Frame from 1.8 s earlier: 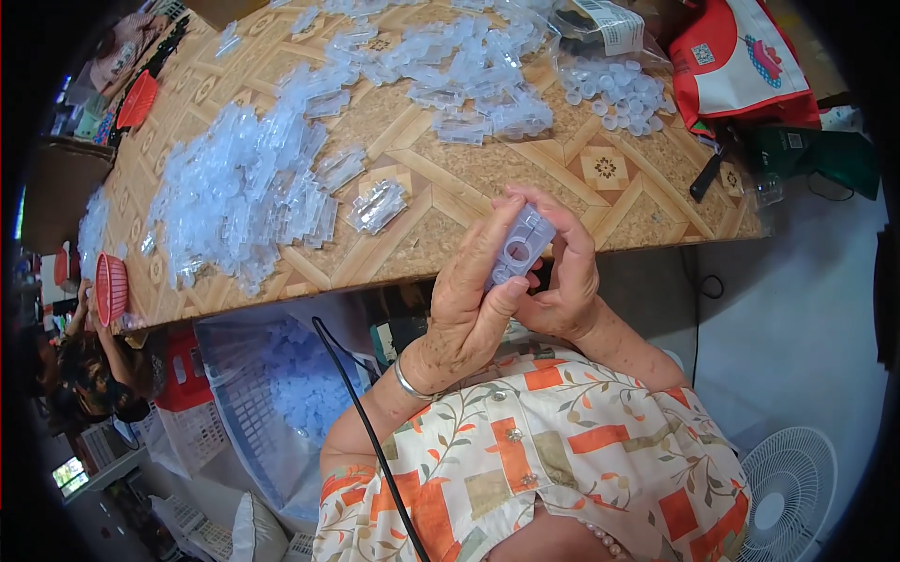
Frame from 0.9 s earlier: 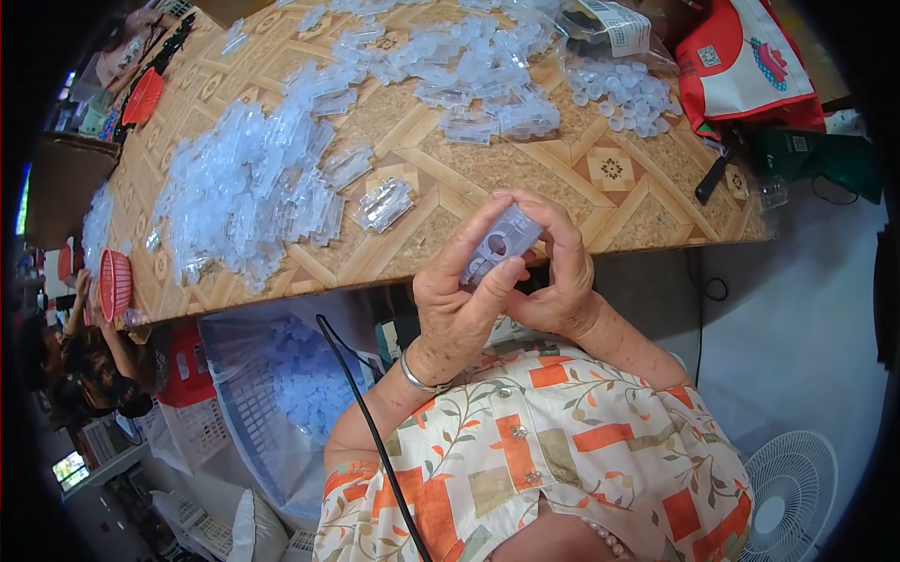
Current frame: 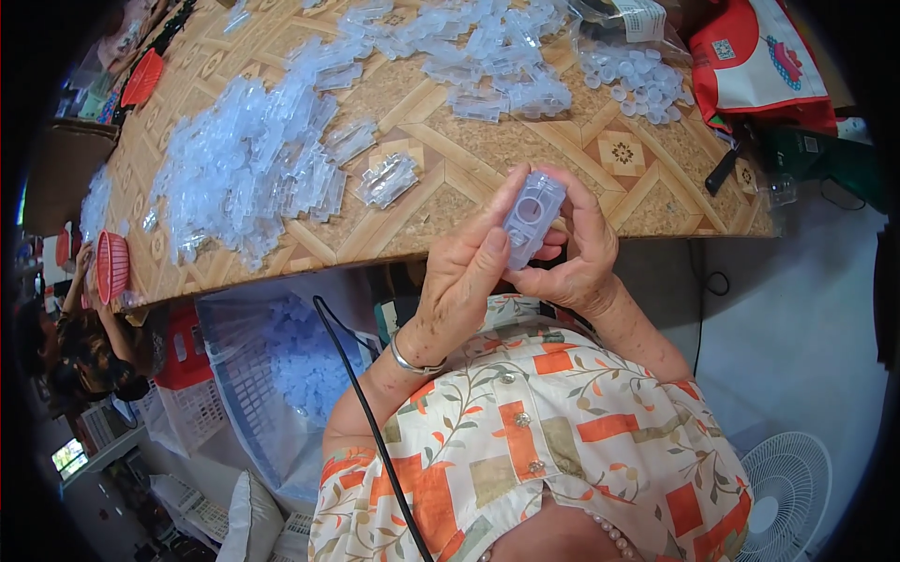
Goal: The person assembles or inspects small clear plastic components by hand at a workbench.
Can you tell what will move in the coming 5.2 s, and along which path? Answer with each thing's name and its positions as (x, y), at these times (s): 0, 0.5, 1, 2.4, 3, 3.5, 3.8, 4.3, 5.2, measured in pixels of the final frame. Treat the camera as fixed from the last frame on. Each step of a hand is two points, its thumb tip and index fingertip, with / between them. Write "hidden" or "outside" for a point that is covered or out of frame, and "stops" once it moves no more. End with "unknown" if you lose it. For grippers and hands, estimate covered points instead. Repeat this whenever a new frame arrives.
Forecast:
clear plastic housing with round hole: (532, 219) (510, 226) (526, 250) (513, 229) (514, 246) (543, 231) (546, 255) (555, 265) (529, 217)
left hand: (504, 229)/(518, 170) (524, 256)/(512, 185) (529, 279)/(521, 227) (514, 261)/(495, 219) (533, 288)/(509, 229) (540, 281)/(522, 205) (533, 286)/(526, 225) (534, 290)/(531, 236) (505, 235)/(510, 177)
right hand: (497, 267)/(540, 169) (509, 267)/(530, 178) (560, 266)/(522, 217) (536, 245)/(496, 195) (550, 258)/(508, 213) (591, 241)/(541, 187) (564, 296)/(524, 202) (539, 310)/(522, 236) (499, 286)/(541, 160)

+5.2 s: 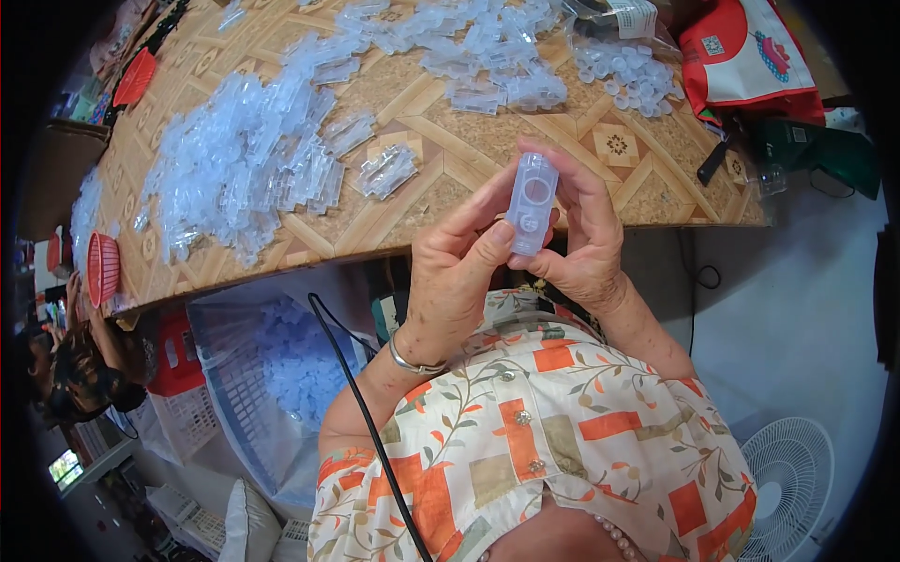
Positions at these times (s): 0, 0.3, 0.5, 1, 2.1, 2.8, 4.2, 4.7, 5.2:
clear plastic housing with round hole: (532, 204) (531, 205) (514, 208) (518, 217) (526, 216) (530, 233) (526, 225) (525, 227) (524, 240)
small round plastic cap: hidden hidden hidden hidden (605, 148) (548, 227) (535, 236) (527, 228) (518, 234)
left hand: (510, 220)/(511, 165) (537, 241)/(517, 167) (522, 231)/(510, 174) (515, 233)/(518, 201) (538, 235)/(526, 197) (544, 252)/(532, 216) (544, 258)/(528, 193) (527, 239)/(525, 195) (531, 259)/(540, 244)
right hand: (503, 273)/(543, 148) (501, 251)/(557, 158) (526, 244)/(547, 155) (549, 213)/(526, 180) (607, 159)/(604, 143) (561, 241)/(557, 217) (541, 238)/(533, 183) (543, 245)/(528, 193) (542, 239)/(531, 200)

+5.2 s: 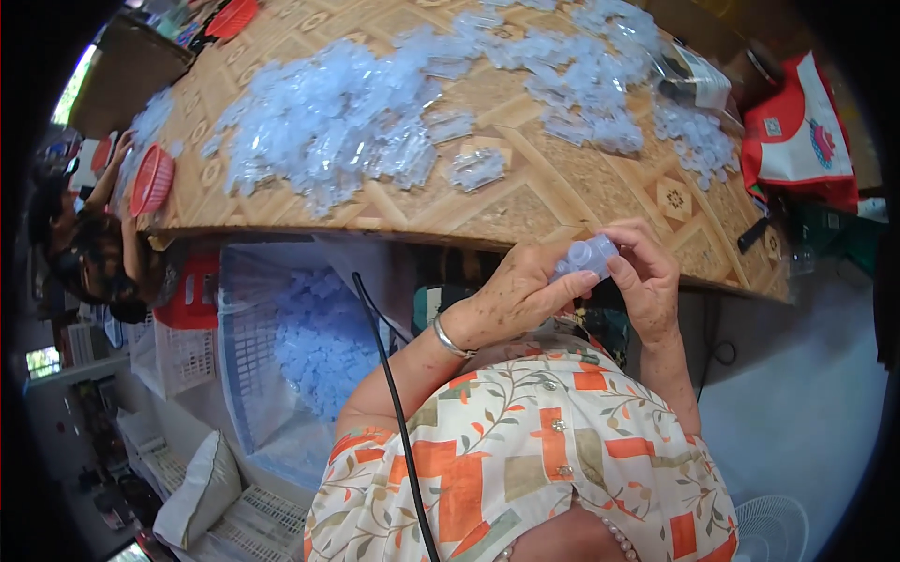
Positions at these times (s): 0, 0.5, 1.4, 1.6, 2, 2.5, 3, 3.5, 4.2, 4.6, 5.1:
clear plastic housing with round hole: (585, 260) (201, 312) hidden hidden hidden hidden hidden hidden hidden hidden hidden
clear plastic half shell with hole: (477, 169) (477, 169) (481, 167) (491, 174) (490, 178) (489, 176) (489, 176) (483, 177) (578, 203) (596, 217) (596, 229)
clear plastic half shell: hidden hidden hidden (618, 140) (610, 165) (623, 198) (619, 203) (613, 209) (616, 222) (611, 224) (609, 236)
left hand: (588, 277)/(595, 269) (195, 342)/(206, 261) (478, 195)/(464, 146) (485, 196)/(478, 150) (490, 196)/(474, 149) (488, 195)/(471, 150) (485, 191)/(471, 154) (482, 196)/(467, 170) (560, 210)/(568, 185) (570, 216)/(583, 190) (580, 228)/(595, 195)
right hand: (602, 261)/(598, 226) (606, 222)/(603, 196) (613, 222)/(611, 198) (624, 175)/(637, 143) (622, 184)/(634, 169) (627, 220)/(643, 204) (611, 229)/(646, 176) (594, 238)/(628, 182) (587, 261)/(627, 183) (579, 265)/(625, 183) (572, 275)/(621, 190)

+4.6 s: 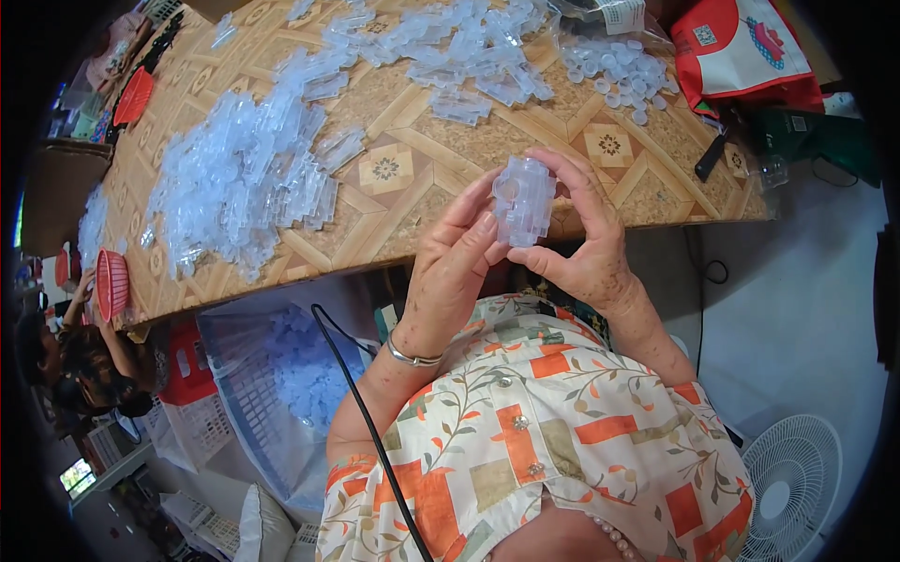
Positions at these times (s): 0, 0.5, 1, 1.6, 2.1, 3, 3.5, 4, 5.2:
clear plastic half shell with hole: (513, 200) (515, 215) (519, 229) (517, 231) (518, 228) (521, 232) (524, 238) (530, 233) (488, 207)
clear plastic half shell: (533, 202) (533, 218) (533, 228) (531, 230) (530, 227) (528, 234) (530, 241) (534, 238) (495, 214)
left hand: (481, 210)/(496, 171) (492, 222)/(508, 174) (501, 236)/(514, 182) (502, 235)/(517, 184) (505, 237)/(517, 185) (527, 262)/(521, 195) (526, 266)/(528, 215) (535, 258)/(531, 215) (473, 225)/(484, 190)
right hand: (510, 255)/(536, 152) (506, 268)/(531, 163) (504, 271)/(531, 176) (502, 270)/(530, 187) (499, 266)/(530, 182) (496, 275)/(540, 191) (559, 251)/(523, 184) (572, 228)/(525, 195) (546, 201)/(562, 149)

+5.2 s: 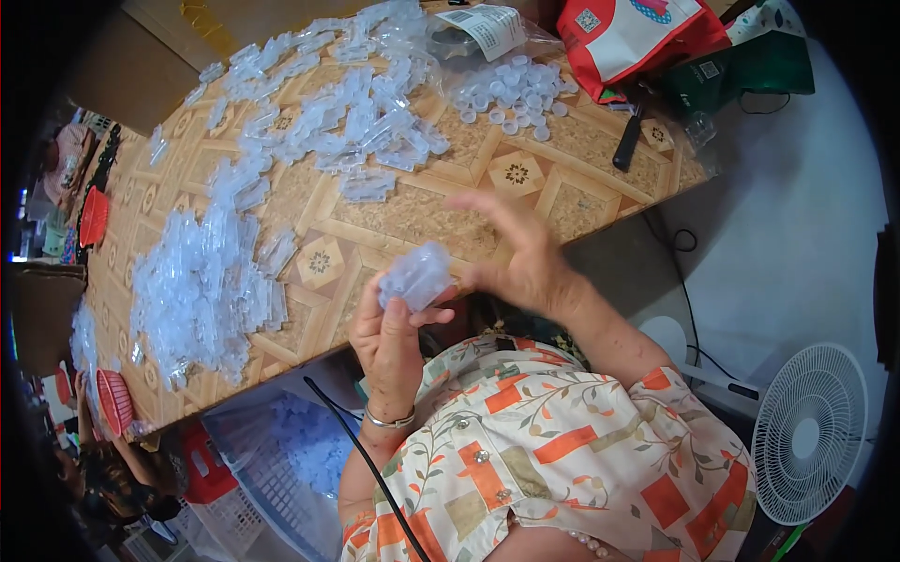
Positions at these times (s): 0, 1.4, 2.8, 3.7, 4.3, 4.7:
clear plastic half shell with hole: (413, 277) (432, 298) (447, 309) (429, 303) (442, 307) (445, 325)
clear plastic half shell: (420, 281) (434, 301) (449, 312) (432, 305) (441, 304) (444, 320)
small round plastic cap: hidden (500, 208) (459, 297) (437, 302) (450, 318) (444, 310)
left hand: (402, 298)/(407, 261) (455, 306)/(432, 270) (470, 317)/(449, 288) (467, 327)/(432, 280) (467, 336)/(438, 275) (464, 346)/(439, 298)
right hand: (463, 256)/(467, 199) (503, 213)/(498, 196) (474, 300)/(454, 284) (481, 305)/(452, 230) (454, 323)/(439, 265) (454, 334)/(435, 285)

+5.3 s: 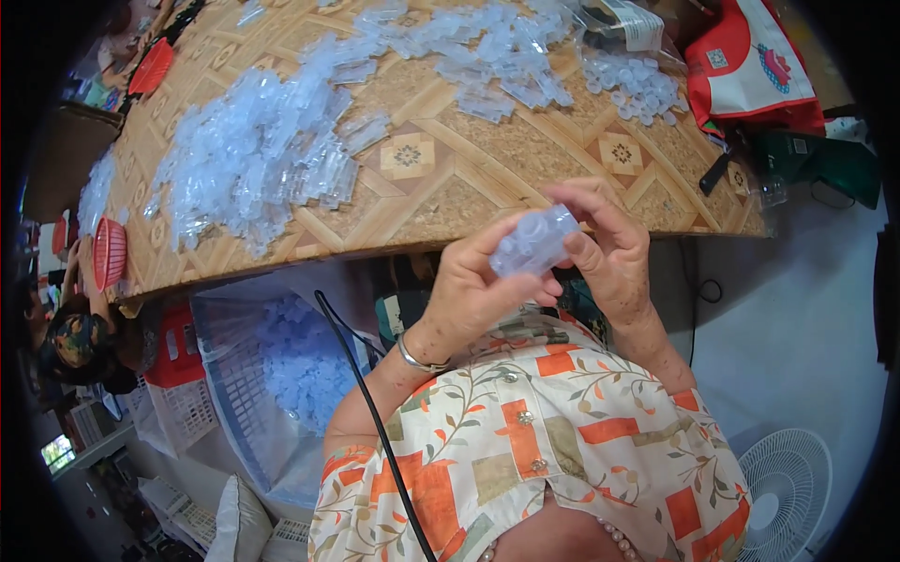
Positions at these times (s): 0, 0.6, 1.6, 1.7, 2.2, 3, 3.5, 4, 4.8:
clear plastic half shell with hole: (533, 240) (429, 252) hidden hidden hidden hidden hidden hidden hidden
clear plastic half shell: (536, 244) (432, 255) hidden hidden hidden hidden hidden hidden hidden
clear plastic half shell: (364, 132) (364, 132) (364, 132) (370, 130) (445, 139) (463, 163) (465, 157) (401, 148) (402, 147)
clear plastic half shell: (485, 104) (485, 104) (481, 105) (481, 115) (512, 162) (513, 169) (490, 176) (423, 163) (423, 162)
clear plastic half shell: hidden hidden hidden hidden (526, 93) (526, 93) (526, 93) (538, 103) (554, 146)
left hand: (534, 270)/(546, 220) (426, 277)/(426, 231) (397, 172)/(370, 134) (397, 169)/(373, 132) (456, 178)/(439, 125) (462, 192)/(446, 144) (461, 181)/(452, 136) (425, 176)/(406, 139) (431, 180)/(410, 142)
right hand: (556, 247)/(548, 197) (526, 264)/(513, 199) (499, 167)/(494, 129) (503, 173)/(496, 135) (542, 189)/(556, 146) (534, 190)/(545, 156) (508, 188)/(506, 147) (555, 149)/(556, 111) (560, 177)/(577, 133)

